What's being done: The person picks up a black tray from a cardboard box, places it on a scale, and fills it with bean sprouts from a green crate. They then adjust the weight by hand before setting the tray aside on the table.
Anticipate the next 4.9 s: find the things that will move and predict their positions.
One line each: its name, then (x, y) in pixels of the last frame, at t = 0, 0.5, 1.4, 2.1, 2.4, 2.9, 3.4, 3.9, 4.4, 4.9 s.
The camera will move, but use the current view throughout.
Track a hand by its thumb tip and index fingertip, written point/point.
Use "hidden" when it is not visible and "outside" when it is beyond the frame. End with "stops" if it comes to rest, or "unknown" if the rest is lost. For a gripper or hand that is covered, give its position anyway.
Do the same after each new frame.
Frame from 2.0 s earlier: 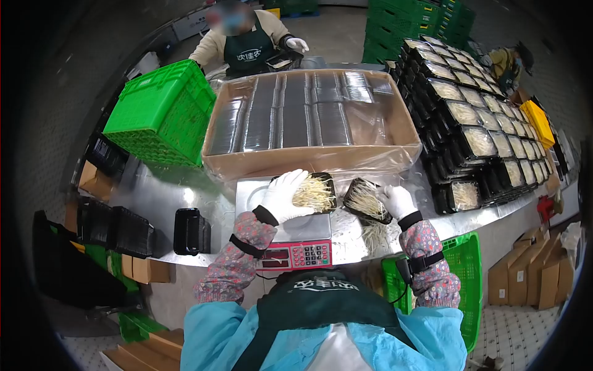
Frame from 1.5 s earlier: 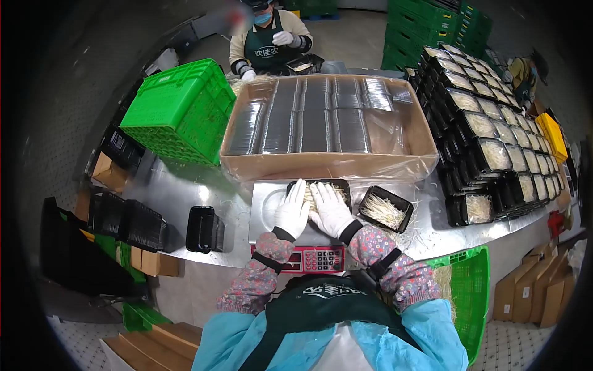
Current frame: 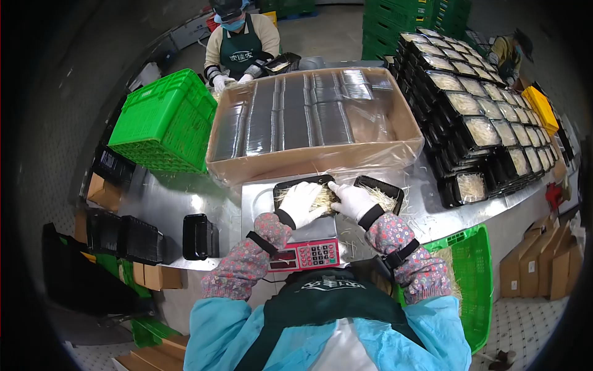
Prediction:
black tray of bean sprouts: (305, 197) (307, 198) (284, 209) (280, 207) (302, 196) (299, 200) (299, 200) (299, 200) (298, 202) (342, 212)
clear plastic lid: hidden hidden hidden hidden (370, 123) (420, 101) (293, 204) (298, 199) (298, 201) (343, 211)
left hand: (324, 208)/(321, 186) (324, 209)/(321, 182) (296, 219)/(290, 194) (293, 218)/(287, 192) (316, 209)/(304, 178) (225, 222)/(220, 213) (265, 209)/(263, 195) (268, 192)/(267, 187) (270, 212)/(268, 210) (310, 218)/(305, 213)
right hand: (332, 203)/(331, 183) (343, 196)/(347, 195) (299, 191)/(298, 174) (363, 152)/(368, 146) (379, 131)/(390, 124) (429, 103)/(428, 99) (328, 204)/(329, 165) (319, 178)/(321, 172) (325, 195)/(333, 195) (374, 207)/(377, 199)

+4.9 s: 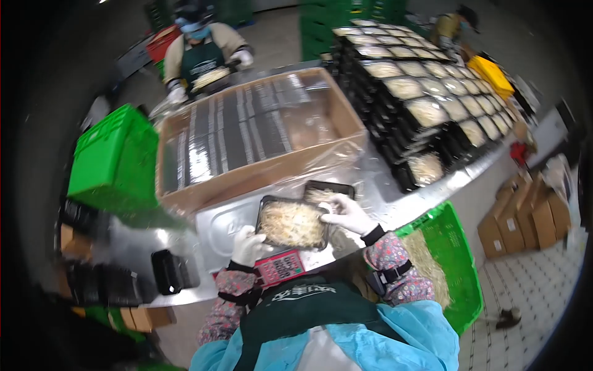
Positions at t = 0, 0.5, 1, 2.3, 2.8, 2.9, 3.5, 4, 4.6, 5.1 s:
black tray of bean sprouts: (293, 224) (431, 164) (432, 156) stops
clear plastic lid: (293, 223) (433, 162) (433, 155) stops
left hand: (262, 236)/(257, 232) (290, 212)/(292, 203) (223, 235)/(222, 228) (397, 244)/(400, 237) (401, 248)/(407, 243) (402, 248)/(408, 243) (428, 266)/(439, 241) (399, 275)/(419, 254) (399, 277)/(412, 269) (405, 265)/(411, 255)
right hand: (323, 213)/(325, 205) (437, 173)/(440, 175) (443, 180)/(442, 181) (410, 247)/(427, 239) (411, 245)/(416, 241) (415, 246)/(420, 245) (416, 281)/(430, 259) (416, 278)/(423, 262) (415, 270)/(421, 257) (424, 272)/(423, 269)

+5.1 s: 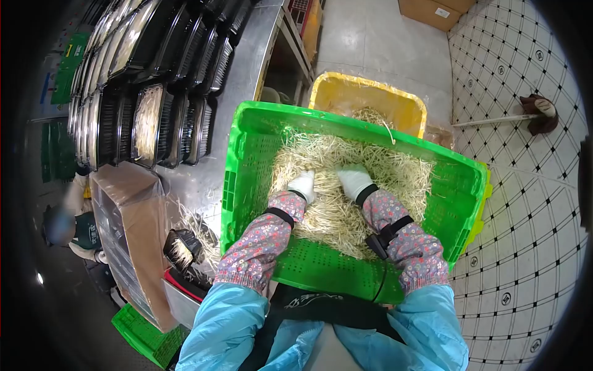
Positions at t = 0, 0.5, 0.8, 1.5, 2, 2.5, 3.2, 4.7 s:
black tray of bean sprouts: (183, 249) (183, 249) (183, 249) (183, 249) (181, 248) (174, 260) (177, 316) (171, 335)
handful of bean sprouts: hidden hidden hidden hidden (304, 198) (259, 214) (181, 323) hidden
left hand: (314, 192)/(311, 171) (306, 205)/(306, 179) (263, 201)/(263, 186) (174, 272)/(166, 275) (176, 267)/(181, 264) (178, 278)/(171, 270) (192, 330)/(187, 324) (165, 333)/(158, 324)
right hand: (344, 177)/(342, 173) (331, 182)/(319, 165) (306, 187)/(312, 163) (309, 216)/(301, 176) (312, 213)/(307, 187) (276, 234)/(261, 209) (178, 320)/(175, 320) (151, 326)/(142, 318)

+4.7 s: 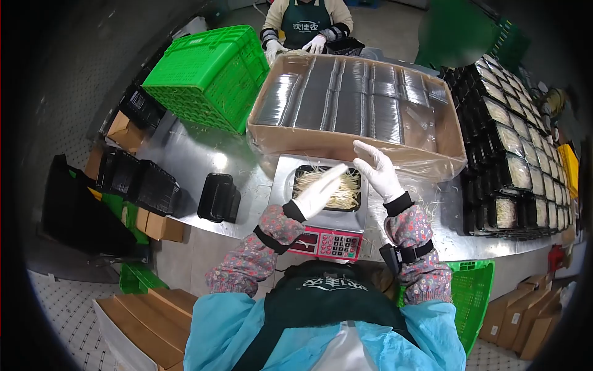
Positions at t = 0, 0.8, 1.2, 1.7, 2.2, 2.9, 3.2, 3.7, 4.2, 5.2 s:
left hand: (338, 184)/(345, 169) (340, 201)/(333, 174) (341, 203)/(335, 172) (283, 169)/(275, 152) (323, 185)/(325, 173) (274, 178)/(274, 165) (317, 189)/(310, 166) (292, 185)/(295, 168) (291, 216)/(291, 204) (297, 214)/(299, 205)
right hand: (356, 163)/(357, 142) (352, 192)/(356, 191) (373, 190)/(377, 188) (400, 213)/(407, 200) (353, 195)/(359, 192) (401, 217)/(407, 206) (349, 191)/(357, 165) (355, 182)/(356, 163) (345, 188)/(347, 185) (318, 176)/(304, 166)

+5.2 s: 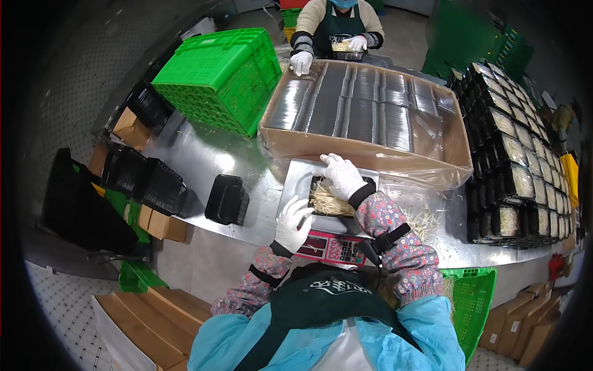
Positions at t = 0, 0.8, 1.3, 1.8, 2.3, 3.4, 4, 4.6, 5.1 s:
black tray of bean sprouts: (339, 198) (343, 196) (344, 196) (345, 196) (345, 195) (350, 192) (351, 193) (350, 194) (345, 194)
clear plastic lid: hidden hidden hidden hidden hidden (429, 141) (479, 125) (353, 193) (345, 193)
left hand: (309, 219)/(311, 210) (323, 220)/(323, 208) (326, 197)/(323, 181) (313, 195)/(322, 181) (324, 198)/(339, 190) (315, 195)/(309, 175) (319, 192)/(314, 174) (316, 183)/(320, 173) (323, 172)/(322, 162)
right hand: (330, 182)/(317, 171) (371, 176)/(371, 172) (362, 201)/(364, 183) (333, 216)/(337, 183) (358, 205)/(361, 175) (439, 148)/(454, 137) (486, 139)/(487, 134) (387, 203)/(405, 178) (375, 184)/(381, 182)

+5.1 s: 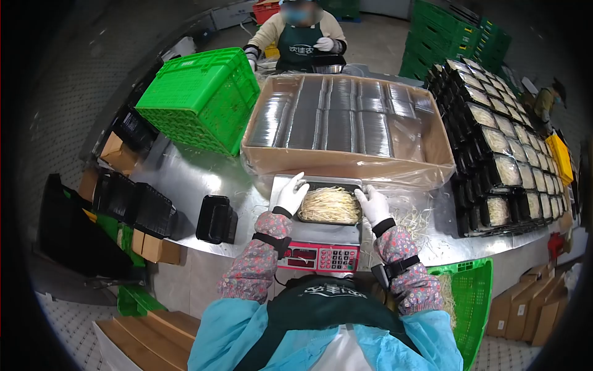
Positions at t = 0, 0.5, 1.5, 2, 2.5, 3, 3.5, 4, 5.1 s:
black tray of bean sprouts: (329, 204) (330, 203) (509, 210) (505, 206) stops
clear plastic lid: (329, 203) (330, 202) (510, 209) stops
empty black plastic tray: (214, 219) (214, 219) (214, 219) (214, 219) (209, 213) (280, 147) (411, 217) stops
left hand: (306, 185)/(304, 175) (301, 197)/(298, 195) (401, 211)/(405, 208) (248, 204)/(232, 196) (220, 230)/(216, 233) (274, 165)/(276, 162) (398, 225)/(403, 223) (459, 294)/(476, 285) (425, 294)/(427, 286)
right hand: (357, 191)/(363, 189) (358, 203)/(366, 207) (510, 223)/(511, 225) (485, 233)/(484, 230) (425, 205)/(424, 199) (277, 223)/(282, 198) (425, 282)/(430, 273) (449, 319)/(460, 318) (427, 309)/(433, 307)

